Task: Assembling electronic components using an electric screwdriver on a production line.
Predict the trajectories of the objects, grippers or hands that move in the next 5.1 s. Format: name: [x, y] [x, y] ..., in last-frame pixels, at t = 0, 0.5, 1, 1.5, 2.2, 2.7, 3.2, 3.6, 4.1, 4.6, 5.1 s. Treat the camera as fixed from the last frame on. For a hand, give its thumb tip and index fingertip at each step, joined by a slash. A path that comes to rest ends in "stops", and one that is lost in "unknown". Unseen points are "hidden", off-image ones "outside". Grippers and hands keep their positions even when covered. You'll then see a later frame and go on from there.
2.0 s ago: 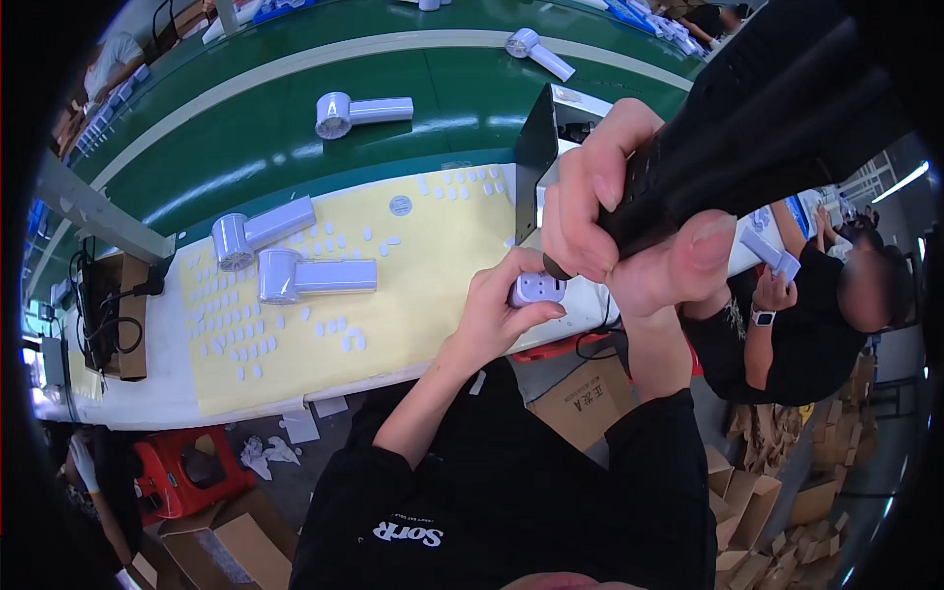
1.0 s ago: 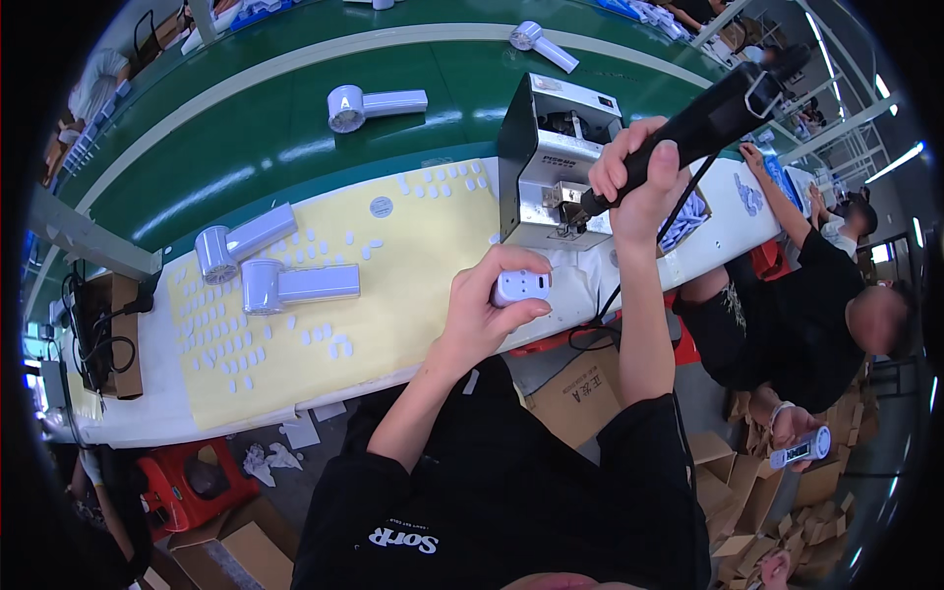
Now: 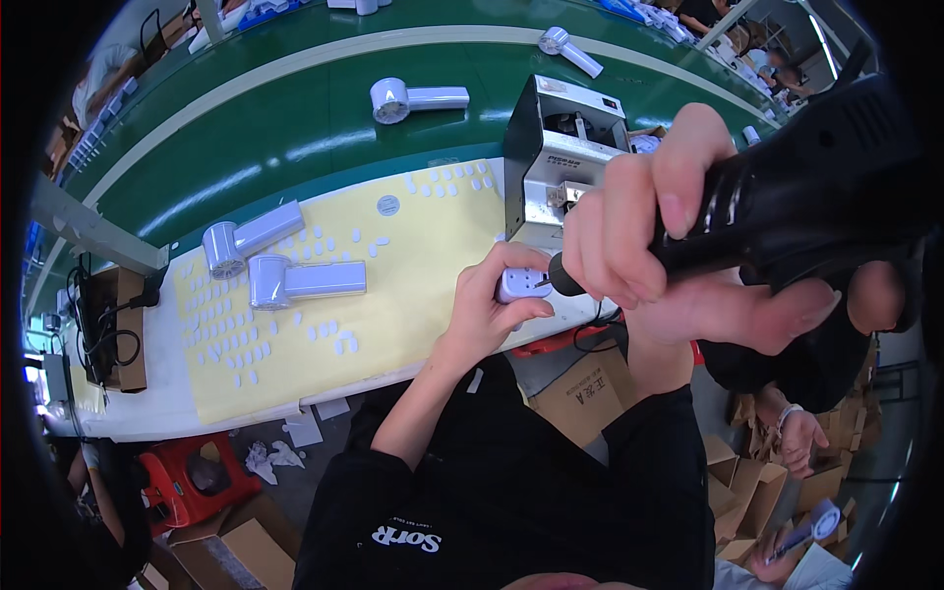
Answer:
black electric screwdriver: [767, 199] [750, 206] [758, 176] [741, 275] [723, 232] [671, 190] [678, 356] [578, 405] [601, 370] [706, 147] [718, 190]
lavender handheld fan: [522, 285] [520, 284] [518, 287] [339, 94] [388, 100] stops
lavender handheld fan: [416, 99] [416, 99] [416, 99] [416, 99] [498, 82] [782, 36] [570, 299] [526, 297] [510, 286] [523, 282] [521, 282]
small lavender end cap: hidden hidden hidden hidden hidden hidden [621, 267] [563, 297] [521, 279] stops
left hand: [560, 318]/[534, 268] [562, 312]/[536, 265] [557, 305]/[532, 267] [405, 88]/[387, 69] [478, 100]/[473, 79] [595, 68]/[560, 32] [589, 317]/[578, 254] [562, 326]/[548, 242] [555, 303]/[542, 244] [553, 297]/[539, 263] [551, 295]/[540, 262]
right hand: [828, 336]/[657, 187] [808, 347]/[651, 228] [793, 309]/[618, 198] [758, 308]/[709, 278] [696, 252]/[699, 257] [672, 235]/[685, 225] [629, 282]/[648, 301] [583, 314]/[600, 324] [557, 308]/[582, 313] [700, 159]/[651, 152] [752, 218]/[673, 193]

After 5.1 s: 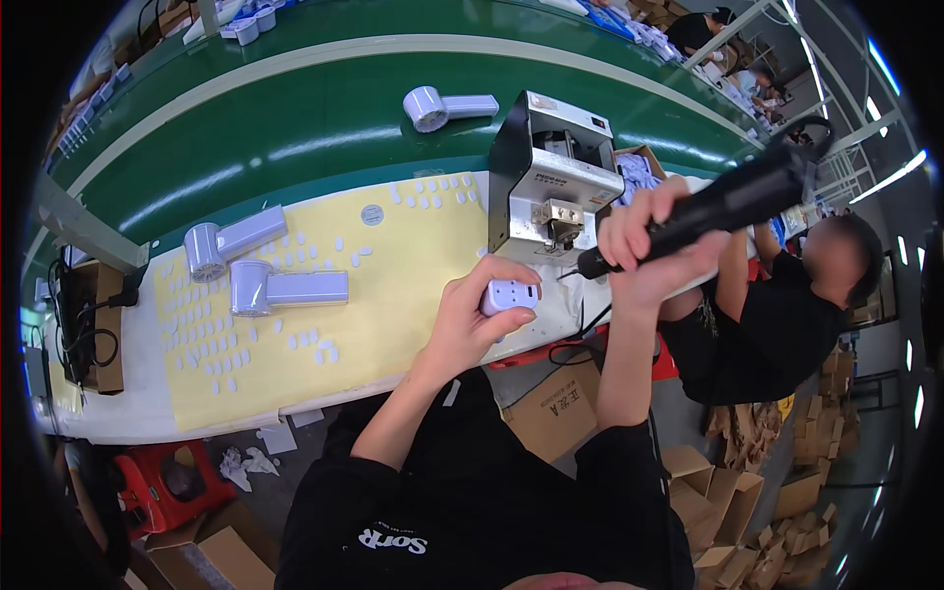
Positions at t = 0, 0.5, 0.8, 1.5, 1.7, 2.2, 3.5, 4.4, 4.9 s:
black electric screwdriver: [705, 214] [747, 202] [741, 190] [693, 172] [688, 167] [731, 235] [732, 220] [705, 194] [738, 276]
left hand: [537, 312]/[525, 278] [540, 320]/[526, 281] [539, 322]/[526, 281] [540, 327]/[522, 286] [541, 328]/[522, 287] [544, 323]/[527, 268] [543, 325]/[523, 282] [540, 326]/[520, 285] [533, 340]/[520, 296]
right hand: [737, 243]/[660, 215] [819, 308]/[677, 200] [814, 294]/[658, 194] [776, 243]/[583, 182] [769, 255]/[578, 184] [814, 293]/[685, 201] [806, 330]/[689, 219] [769, 273]/[586, 220] [786, 361]/[689, 269]

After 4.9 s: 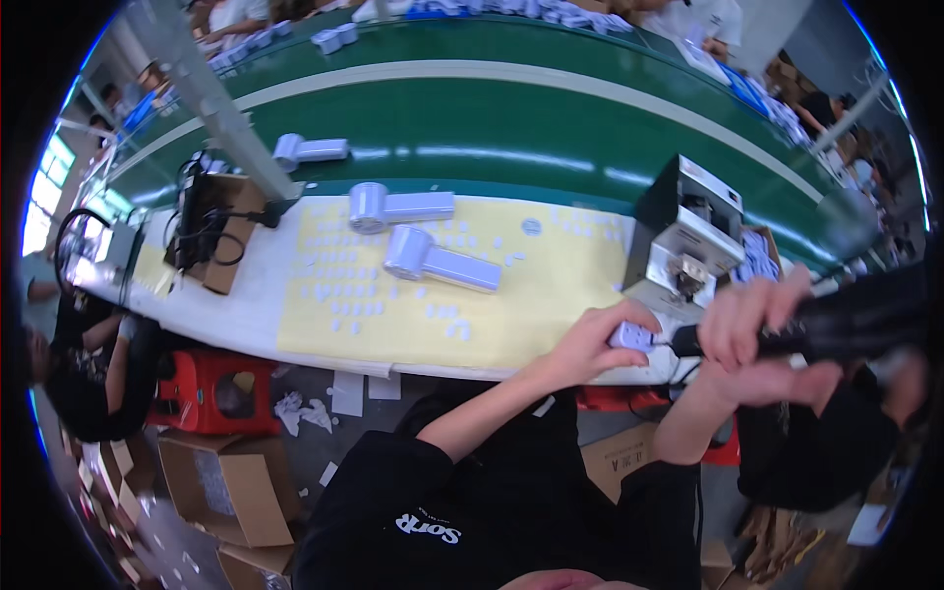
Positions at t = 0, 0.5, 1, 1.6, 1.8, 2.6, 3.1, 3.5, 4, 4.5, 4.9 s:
black electric screwdriver: [811, 324] [699, 307] [685, 297] [692, 303] [689, 304] [805, 303] [785, 291] [803, 283] [672, 297] [721, 278] [826, 284]
lavender handheld fan: [630, 338] [480, 169] [528, 126] [579, 142] stops
lavender handheld fan: [308, 150] [308, 150] [308, 150] [346, 147] [340, 152] [673, 323] [672, 322] [660, 337] [635, 347] [654, 341] [653, 329]
small lavender end cap: [634, 336] [556, 170] hidden hidden hidden hidden hidden hidden hidden hidden hidden
small lavender end cap: hidden hidden hidden hidden hidden hidden hidden [740, 312] [643, 365] [642, 342] [637, 330]
left hand: [645, 363]/[643, 325] [569, 204]/[566, 163] [553, 144]/[568, 120] [354, 160]/[366, 136] [366, 153]/[373, 130] [647, 334]/[655, 296] [658, 342]/[660, 309] [650, 363]/[647, 331] [637, 405]/[648, 346] [656, 376]/[656, 334] [654, 347]/[648, 320]
right hand: [836, 397]/[779, 315] [662, 339]/[652, 311] [648, 314]/[640, 299] [653, 323]/[646, 297] [644, 329]/[639, 303] [770, 317]/[774, 321] [775, 317]/[786, 315] [746, 308]/[753, 318] [648, 367]/[666, 344] [687, 344]/[684, 331] [829, 287]/[788, 274]

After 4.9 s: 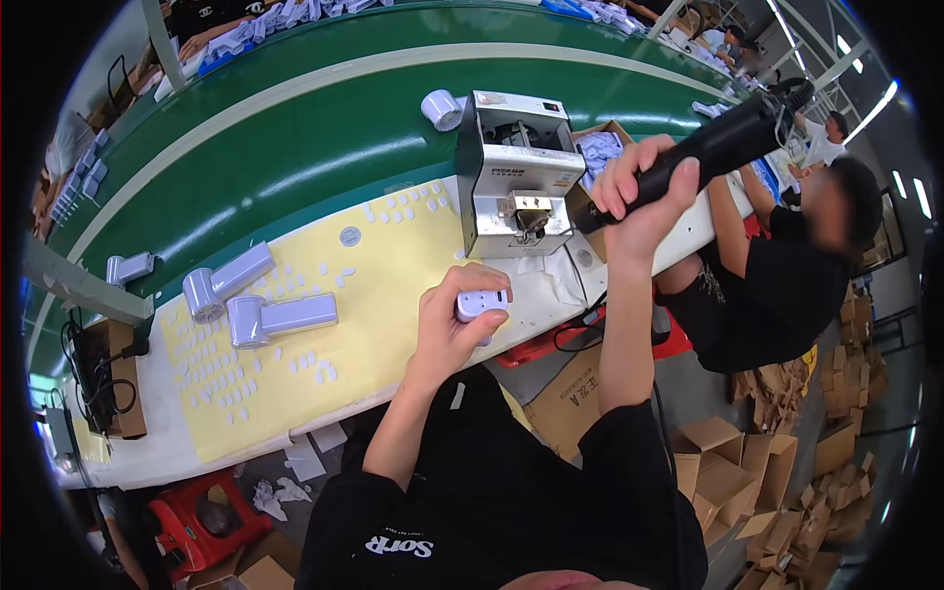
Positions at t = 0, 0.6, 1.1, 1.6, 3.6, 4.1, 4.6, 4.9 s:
black electric screwdriver: [693, 158] [617, 130] [707, 183] [663, 192] [617, 141] [694, 172] [651, 195] [654, 191]
left hand: [507, 314]/[494, 283] [510, 315]/[496, 285] [515, 319]/[497, 284] [519, 324]/[496, 286] [516, 319]/[501, 286] [515, 319]/[497, 285] [521, 330]/[498, 287] [524, 333]/[501, 289]
right hand: [698, 160]/[640, 165] [586, 145]/[564, 161] [816, 260]/[667, 179] [738, 350]/[559, 221] [592, 153]/[567, 161] [773, 239]/[642, 184] [751, 345]/[572, 227] [747, 326]/[562, 226]

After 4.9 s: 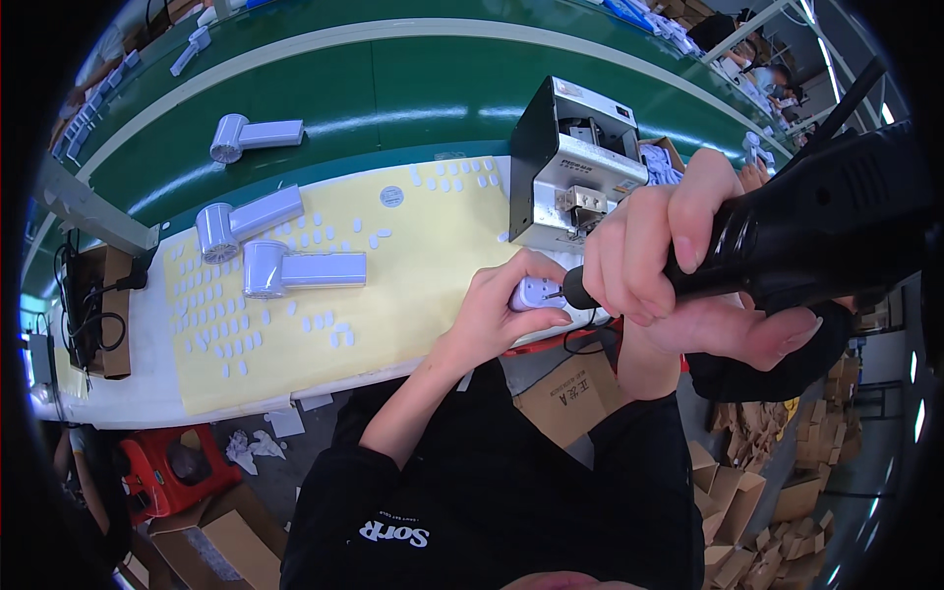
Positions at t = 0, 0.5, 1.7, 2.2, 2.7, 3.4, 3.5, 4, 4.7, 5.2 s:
black electric screwdriver: [774, 236] [762, 219] [796, 186] [642, 218] [578, 207] [663, 213] [715, 220] [705, 193] [691, 186] [720, 202]
lavender handheld fan: [535, 295] [532, 291] [574, 316] [453, 212] [217, 115] [292, 68] stops
lavender handheld fan: [254, 136] [254, 136] [254, 136] [254, 136] [254, 136] [446, 91] [584, 81] [550, 297] [551, 292] [551, 289]
small lavender end cap: [541, 292] [537, 289] [512, 296] [474, 190] hidden hidden hidden hidden hidden hidden
left hand: [571, 328]/[554, 280] [569, 322]/[550, 275] [554, 310]/[536, 270] [527, 240]/[475, 156] [269, 92]/[263, 75] [374, 112]/[397, 82] [398, 96]/[416, 56] [546, 290]/[536, 250] unknown
right hand: [813, 364]/[691, 243] [809, 351]/[658, 234] [747, 339]/[625, 225] [605, 259]/[574, 237] [515, 258]/[519, 242] [597, 237]/[605, 236] [659, 226]/[663, 233] [694, 223]/[703, 224] [693, 217]/[702, 213] [706, 217]/[718, 215]

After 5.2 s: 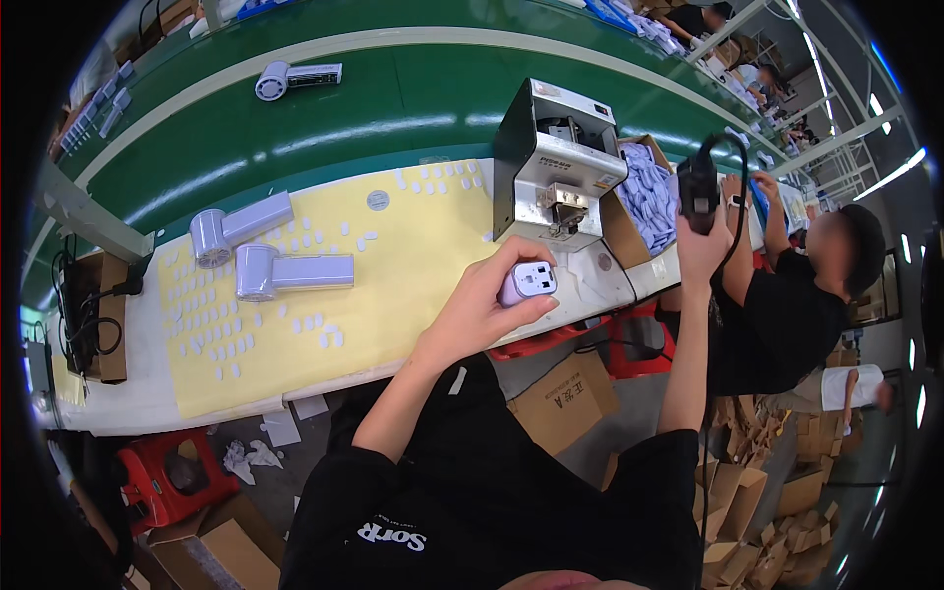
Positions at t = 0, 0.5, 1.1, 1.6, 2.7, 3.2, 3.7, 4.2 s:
black electric screwdriver: [699, 192] [524, 395] [734, 247] [675, 151] [710, 169] [685, 164] [688, 170] [672, 148]
left hand: [553, 301]/[546, 267] [542, 305]/[531, 258] [530, 295]/[530, 257] [536, 301]/[528, 267] [542, 306]/[533, 265] [546, 311]/[531, 267] [547, 316]/[531, 267] [544, 308]/[532, 268]
right hand: [686, 208]/[698, 205] [553, 313]/[566, 315] [701, 257]/[670, 241] [649, 163]/[615, 159] [802, 270]/[653, 170] [791, 241]/[631, 155] [794, 244]/[634, 162] [676, 158]/[622, 150]

